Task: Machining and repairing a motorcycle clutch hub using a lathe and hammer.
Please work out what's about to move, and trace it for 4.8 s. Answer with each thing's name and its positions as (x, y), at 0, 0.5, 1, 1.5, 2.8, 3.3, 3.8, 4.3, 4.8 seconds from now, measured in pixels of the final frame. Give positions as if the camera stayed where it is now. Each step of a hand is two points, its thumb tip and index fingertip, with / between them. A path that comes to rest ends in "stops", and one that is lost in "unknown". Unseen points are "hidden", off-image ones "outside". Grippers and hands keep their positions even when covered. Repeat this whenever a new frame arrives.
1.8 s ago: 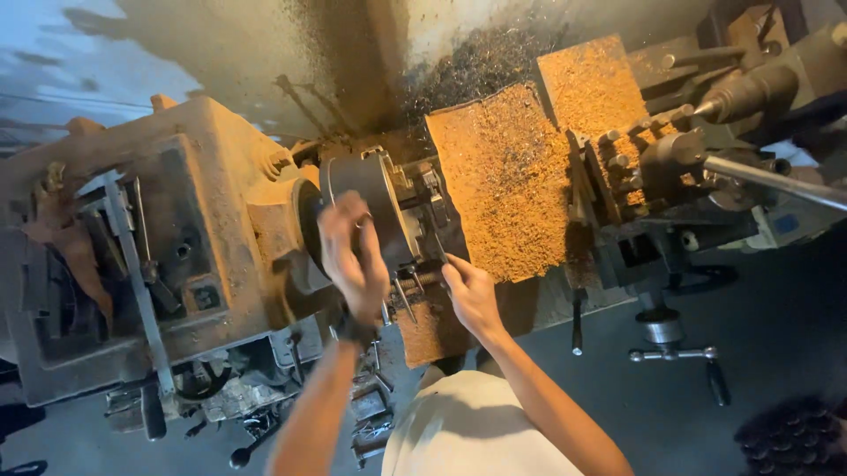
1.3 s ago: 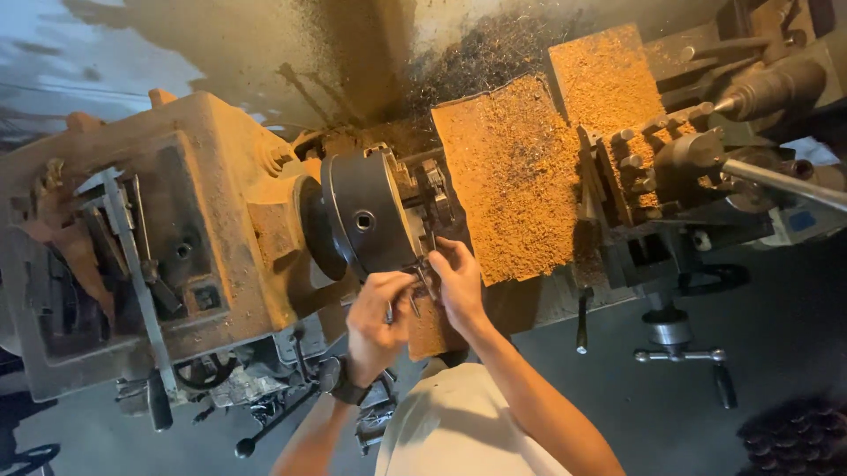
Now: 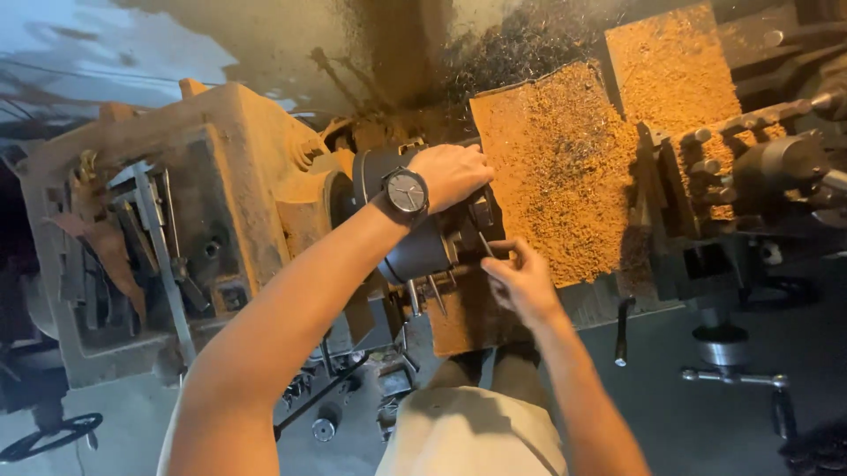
round clutch hub with shoes: (484, 206) (483, 204) (480, 206) (485, 209) (488, 201) (492, 203) (502, 169) (497, 322) outside
thin steel wrench: (483, 242) (470, 232) (469, 233) (488, 240) (460, 268) hidden hidden hidden hidden
left hand: (472, 180)/(476, 179) (477, 179)/(478, 178) (474, 180)/(477, 177) (473, 176)/(475, 177) (481, 177)/(483, 178) (480, 180)/(488, 180) (420, 259)/(417, 237) (474, 409)/(424, 396) outside
right hand: (488, 260)/(490, 249) (468, 261)/(472, 253) (476, 262)/(477, 254) (495, 255)/(494, 249) (457, 282)/(469, 269) (525, 233)/(531, 197) (498, 197)/(497, 149) (533, 310)/(476, 303) outside/(447, 473)

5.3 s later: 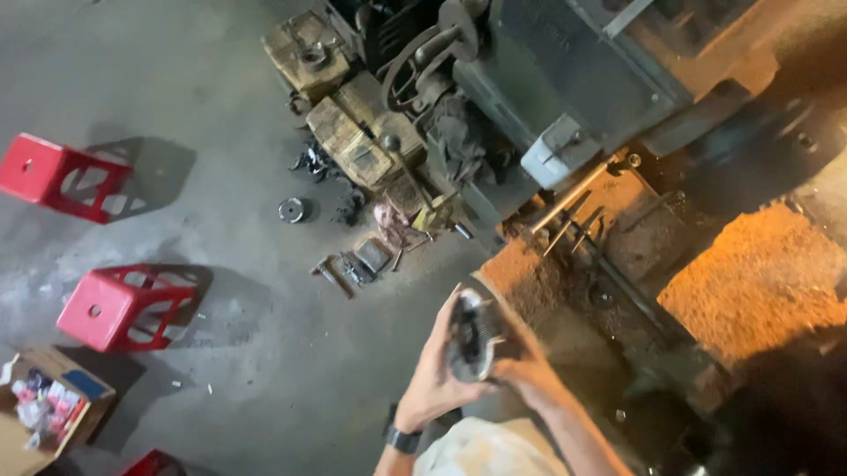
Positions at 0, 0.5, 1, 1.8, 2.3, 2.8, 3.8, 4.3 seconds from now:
round clutch hub with shoes: (470, 336) (422, 268) (456, 166) (478, 137) (477, 136) (474, 139) (367, 284) (322, 326)
stepped steel shaft: hidden hidden hidden hidden hidden (504, 242) (410, 268) (355, 295)
left hand: (499, 393)/(457, 292) (416, 269)/(419, 262) (440, 166)/(456, 160) (470, 125)/(487, 131) (469, 124)/(486, 131) (467, 128)/(485, 135) (386, 303)/(347, 262) (334, 338)/(306, 309)
right hand: (493, 369)/(495, 305) (513, 225)/(511, 228) (572, 211)/(554, 206) (494, 206)/(504, 202) (512, 211)/(508, 220) (510, 257)/(511, 254) (430, 274)/(425, 269) (367, 288)/(362, 282)

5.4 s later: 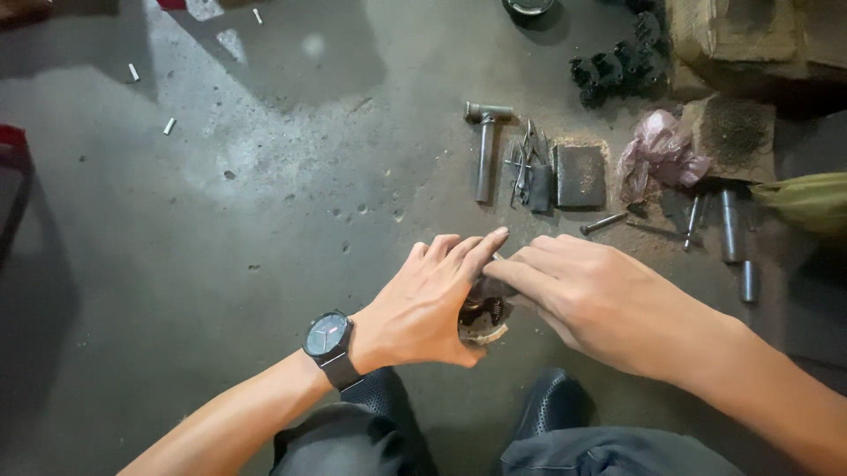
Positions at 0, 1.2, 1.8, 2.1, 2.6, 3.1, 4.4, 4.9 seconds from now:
round clutch hub with shoes: (484, 315) (457, 250) (460, 273) (452, 271) (454, 274) (422, 277) (446, 252) (452, 258)
stepped steel shaft: (495, 283) (486, 275) (486, 265) (476, 264) (457, 277) (427, 284) (449, 250) (457, 256)
metal hammer: (486, 148) (486, 148) (486, 148) (486, 148) (486, 148) (486, 148) (502, 257) (527, 263)
left hand: (476, 351)/(500, 227) (463, 288)/(451, 222) (421, 242)/(468, 244) (414, 244)/(454, 240) (412, 255)/(450, 248) (384, 260)/(412, 248) (397, 235)/(444, 222) (395, 238)/(448, 223)
right hand: (531, 312)/(491, 266) (507, 271)/(492, 271) (490, 280)/(492, 252) (481, 278)/(481, 248) (498, 269)/(496, 232) (478, 182)/(501, 166) (523, 300)/(519, 254) (552, 310)/(555, 272)

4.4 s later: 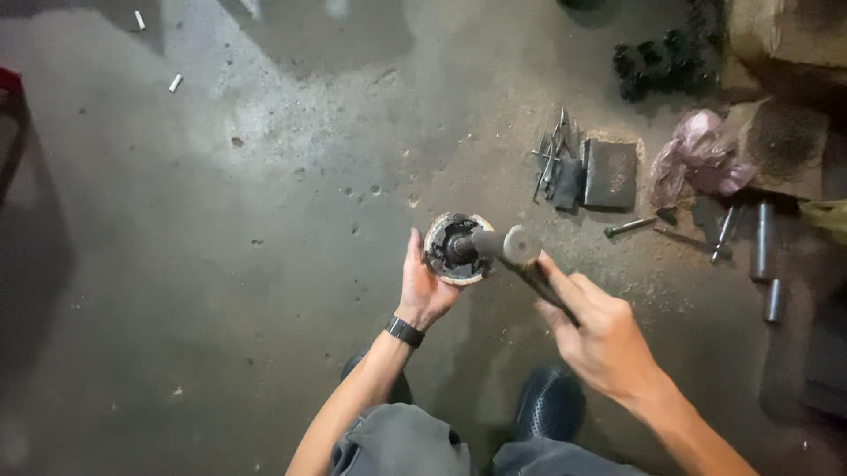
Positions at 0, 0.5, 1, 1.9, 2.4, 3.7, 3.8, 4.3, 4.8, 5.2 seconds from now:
round clutch hub with shoes: (459, 249) (465, 255) (466, 247) (448, 243) (483, 259) (464, 246) (467, 249) (474, 249) (490, 241) (450, 233)
stepped steel shaft: (463, 246) (471, 254) (479, 244) (458, 240) (503, 259) hidden hidden hidden hidden (519, 301)
metal hammer: (527, 267) (558, 280) (623, 301) (558, 272) hidden (566, 279) (557, 273) (569, 282) (548, 252) (643, 279)
left hand: (409, 226)/(461, 216) (406, 228)/(464, 217) (407, 229)/(463, 218) (391, 225)/(445, 211) (436, 232)/(491, 233) (467, 279)/(444, 208) (469, 280)/(449, 210) (484, 285)/(464, 210) (496, 280)/(477, 203) (465, 259)/(423, 201)
right hand: (541, 312)/(542, 262) (575, 329)/(583, 290) (610, 347)/(628, 307) (574, 294)/(584, 272) (501, 271)/(508, 243) (552, 308)/(551, 289) (542, 313)/(546, 280) (525, 305)/(537, 276) (512, 284)/(517, 246) (590, 298)/(607, 272)

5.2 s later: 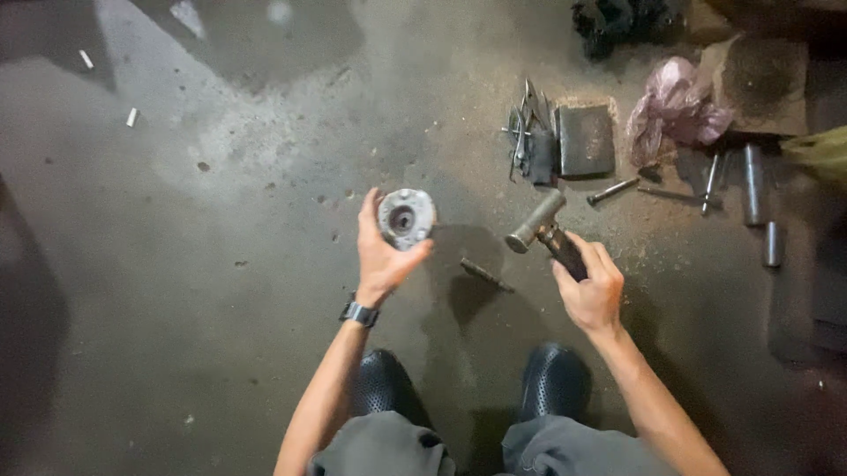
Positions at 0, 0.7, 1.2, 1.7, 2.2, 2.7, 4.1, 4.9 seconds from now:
round clutch hub with shoes: (406, 218) (404, 231) (421, 242) (427, 249) (431, 251) (426, 248) (427, 242) (424, 218)
stepped steel shaft: (486, 275) (458, 280) (503, 234) (451, 254) (451, 257) (438, 247) (428, 243) hidden
metal hammer: (549, 235) (529, 257) (529, 257) (529, 257) (529, 257) hidden (474, 258) (512, 241)
left hand: (425, 242)/(375, 190) (355, 224)/(420, 199) (376, 229)/(429, 208) (384, 240)/(432, 222) (392, 241)/(435, 227) (379, 237)/(435, 216) (388, 222)/(426, 202) (428, 248)/(411, 175)
right hand: (554, 261)/(566, 233) (462, 290)/(466, 276) (523, 249)/(526, 211) (452, 271)/(470, 241) (460, 274)/(461, 244) (488, 254)/(502, 197) (496, 283)/(498, 244) (511, 273)/(514, 246)

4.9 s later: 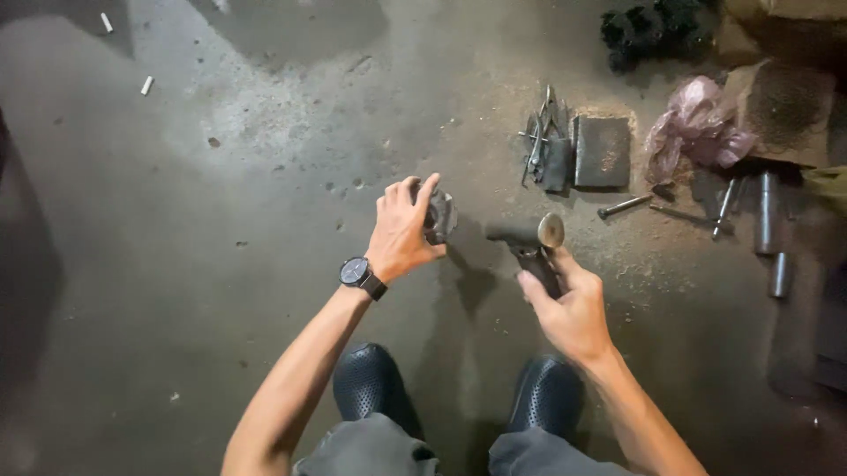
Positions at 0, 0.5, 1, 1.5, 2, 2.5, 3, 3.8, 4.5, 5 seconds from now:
round clutch hub with shoes: (439, 217) (459, 220) (465, 223) (445, 210) (373, 250) (375, 223) (322, 442) outside hidden outside
stepped steel shaft: hidden hidden hidden (485, 250) (485, 250) (474, 281) outside hidden hidden hidden
metal hammer: (532, 249) (534, 241) (509, 249) (544, 237) (496, 152) (505, 171) stops
left hand: (441, 248)/(431, 171) (457, 255)/(458, 168) (467, 263)/(454, 172) (460, 239)/(418, 159) (322, 235)/(367, 218) (326, 198)/(372, 189) (188, 292)/(370, 278) outside unknown
right hand: (525, 280)/(531, 253) (517, 263)/(532, 231) (493, 268)/(502, 232) (530, 256)/(548, 221) (496, 184)/(502, 160) (485, 306)/(478, 294) (656, 412)/(667, 404) outside outside outside

